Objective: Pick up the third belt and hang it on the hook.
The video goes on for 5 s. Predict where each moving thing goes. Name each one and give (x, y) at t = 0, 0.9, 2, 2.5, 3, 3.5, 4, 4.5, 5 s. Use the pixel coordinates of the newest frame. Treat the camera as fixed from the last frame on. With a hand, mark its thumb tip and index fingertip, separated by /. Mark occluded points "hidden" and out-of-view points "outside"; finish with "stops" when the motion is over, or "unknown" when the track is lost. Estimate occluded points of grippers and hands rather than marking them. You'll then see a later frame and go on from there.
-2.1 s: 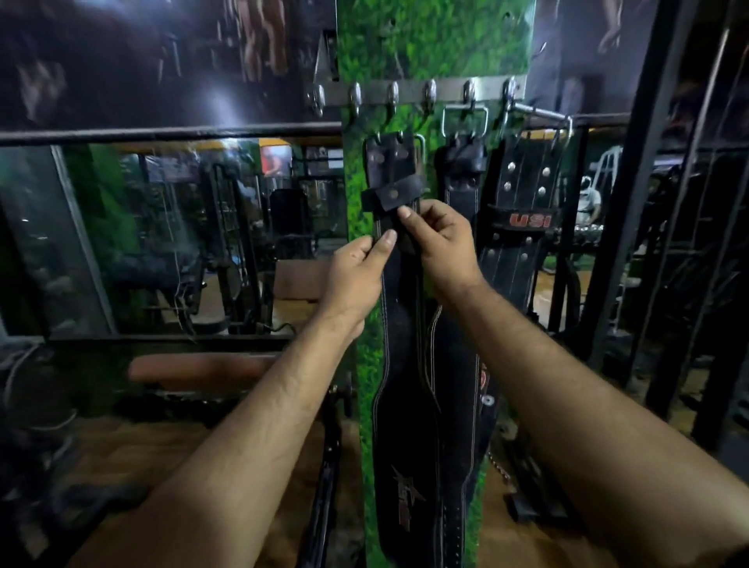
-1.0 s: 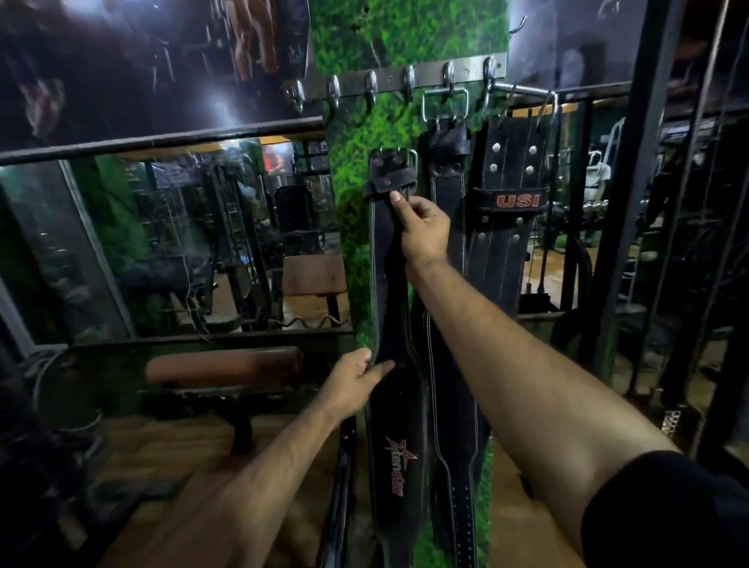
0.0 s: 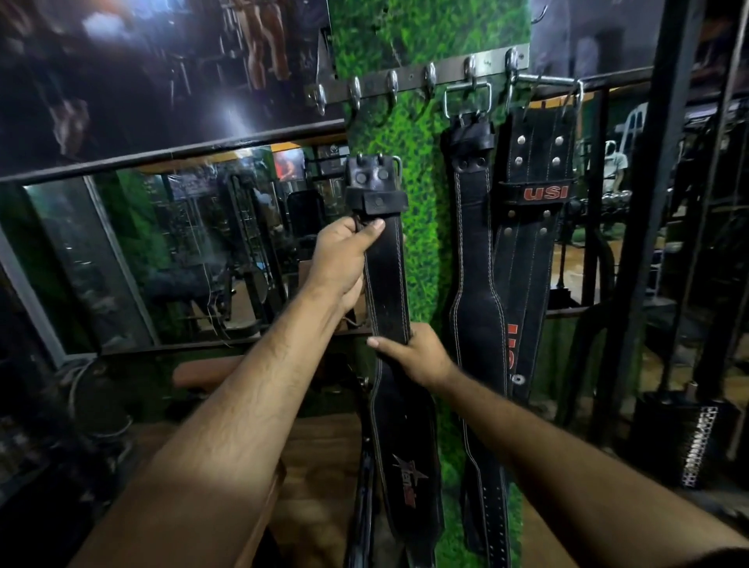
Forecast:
black belt with red star logo: (401, 416) (405, 419) (383, 474) (417, 479) (423, 450) (424, 412) (438, 345) (423, 332) (442, 351)
left hand: (380, 229)/(385, 228) (362, 241)/(359, 238) (345, 279)/(353, 283) (363, 270)/(370, 283) (384, 252)/(381, 262) (397, 217)/(401, 216) (408, 112)/(416, 122) (412, 109)/(418, 122) (435, 168)/(439, 176)
right hand: (373, 346)/(374, 339) (384, 403)/(402, 388) (371, 282)/(376, 277) (379, 284)/(393, 269) (403, 268)/(398, 262) (425, 217)/(422, 231) (433, 107)/(421, 133) (432, 123)/(426, 145) (436, 201)/(428, 211)

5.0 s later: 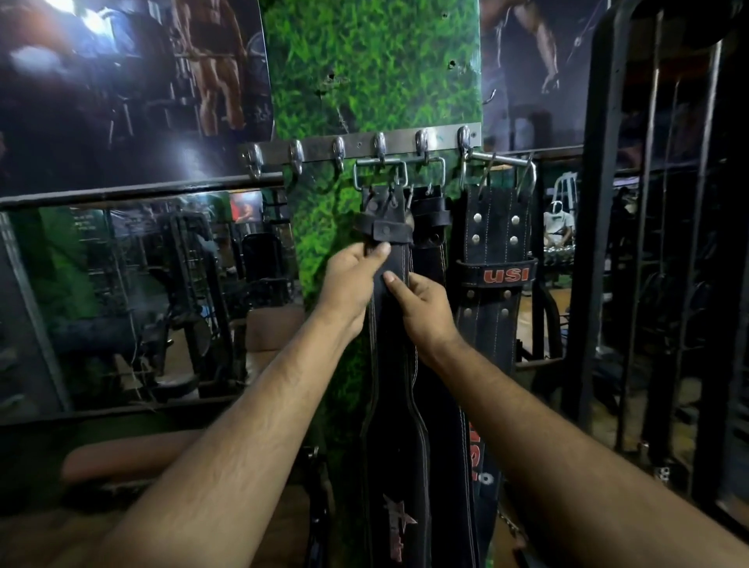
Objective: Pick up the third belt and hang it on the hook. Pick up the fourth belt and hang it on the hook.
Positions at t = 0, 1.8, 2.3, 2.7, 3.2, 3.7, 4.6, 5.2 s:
black belt with red star logo: (397, 445) outside stops
left hand: (385, 244)/(391, 252) outside outside outside outside outside outside outside
right hand: (387, 279)/(378, 288) outside outside unknown

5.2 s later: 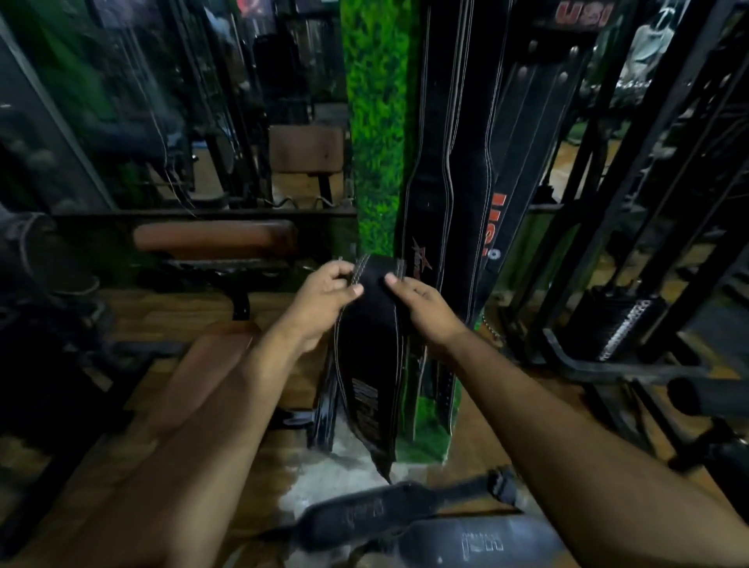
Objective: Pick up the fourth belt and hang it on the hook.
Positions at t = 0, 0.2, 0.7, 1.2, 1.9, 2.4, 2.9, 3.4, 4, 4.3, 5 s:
black Iron Blast belt: (369, 363) (387, 353) (396, 344) (408, 328) (406, 255) (394, 249) (390, 252) (387, 259) (368, 290) (361, 280) (374, 307)
left hand: (359, 291)/(362, 278) (371, 286)/(366, 278) (376, 216)/(380, 217) (396, 185)/(410, 169) (416, 19)/(394, 77) (408, 191)/(392, 193) (402, 147)/(383, 156) (353, 30)/(372, 27) (346, 36)/(348, 62) (331, 30)/(334, 58) (318, 74)/(319, 100)
right hand: (380, 280)/(374, 296) (377, 258)/(372, 256) (409, 199)/(404, 218) (405, 130)/(410, 148) outside outside outside (379, 27)/(373, 50) (343, 211)/(349, 213) (338, 228)/(345, 223) (365, 220)/(374, 228)

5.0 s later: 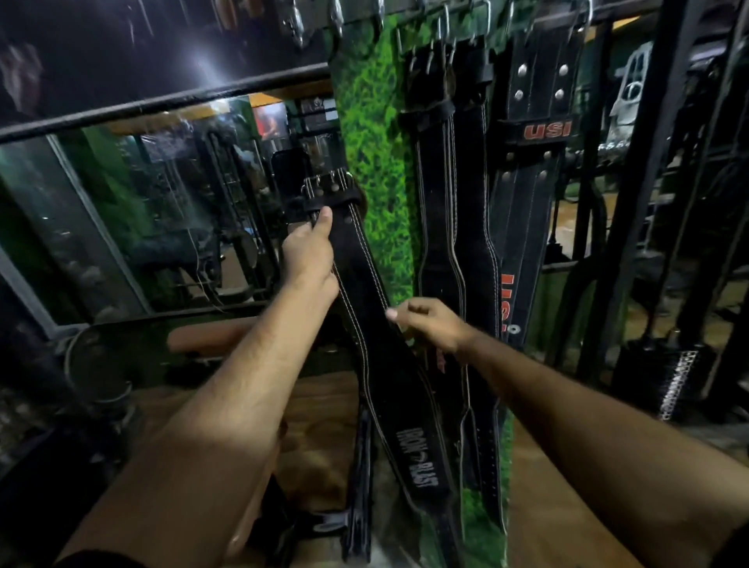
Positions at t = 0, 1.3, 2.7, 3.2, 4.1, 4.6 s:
black Iron Blast belt: (401, 404) (410, 414) (411, 302) (422, 318) (421, 362) (421, 385)
left hand: (332, 205)/(334, 223) (346, 199)/(357, 214) (365, 59)/(380, 78) (403, 229)/(395, 246) (430, 427)/(426, 431) (439, 511)/(433, 524)
right hand: (384, 318)/(393, 324) (364, 210)/(372, 208) (385, 93)/(407, 77) (403, 237)/(416, 255) (432, 437)/(432, 443) (463, 506)/(461, 527)

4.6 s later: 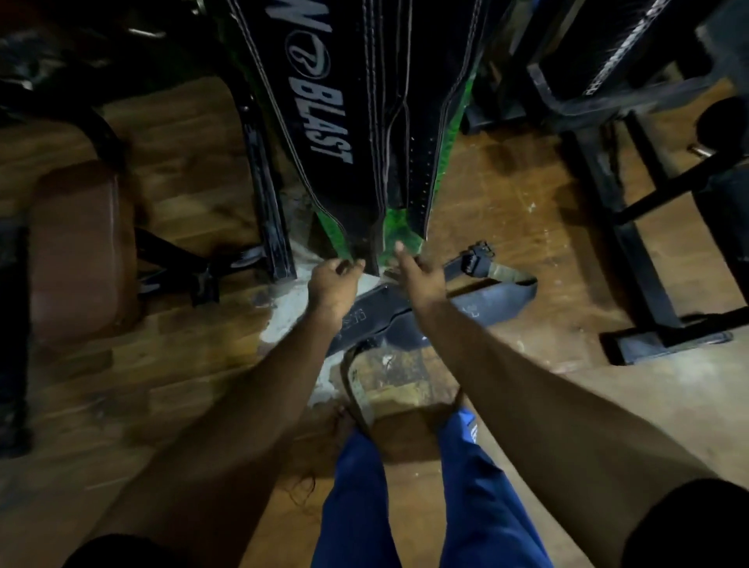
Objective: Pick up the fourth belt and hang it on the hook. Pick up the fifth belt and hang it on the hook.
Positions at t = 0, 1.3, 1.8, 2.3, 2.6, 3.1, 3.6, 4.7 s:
wide black belt with embossed USI logo: (474, 309) (481, 311) (506, 303) (544, 336) outside hidden hidden hidden
left hand: (362, 258)/(354, 270) (465, 306)/(456, 307) (460, 291)/(451, 303) (454, 266)/(454, 270) (415, 302)/(417, 300) (379, 306)/(386, 271) (355, 280)/(386, 199) unknown
right hand: (393, 249)/(390, 270) (467, 321)/(471, 329) (482, 308)/(472, 314) (480, 299)/(466, 305) (484, 282)/(474, 282) (460, 234)/(447, 219) (374, 55)/(335, 152) unknown

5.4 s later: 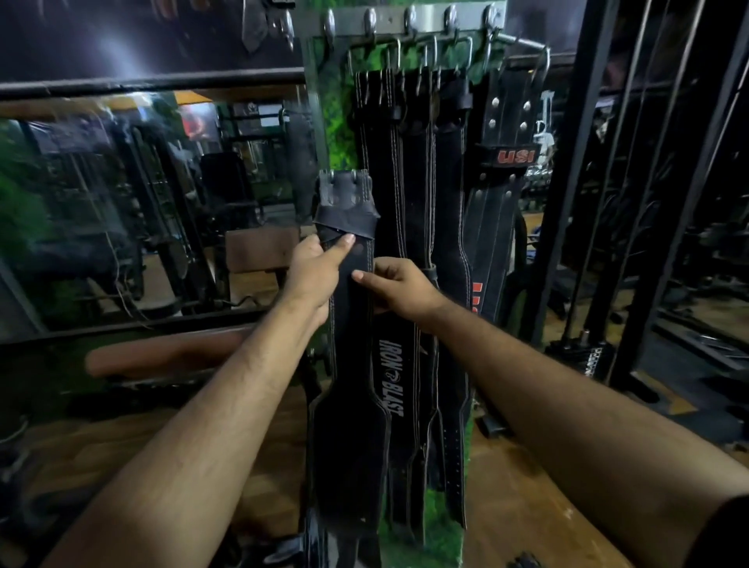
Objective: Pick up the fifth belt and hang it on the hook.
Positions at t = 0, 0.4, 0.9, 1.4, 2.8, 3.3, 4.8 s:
wide black belt with embossed USI logo: (351, 445) (399, 399) (424, 398) (396, 408) (433, 445) (413, 450) (448, 479)
left hand: (356, 235)/(352, 237) (336, 148)/(337, 146) (322, 122)/(319, 124) (351, 147)/(345, 146) (387, 277)/(372, 286) (386, 380)/(384, 368) (350, 232)/(364, 246)
right hand: (354, 276)/(360, 289) (350, 280)/(355, 286) (356, 279)/(359, 280) (371, 343)/(383, 344) (375, 216)/(372, 225) (382, 237)/(383, 243) (372, 260)/(382, 239)

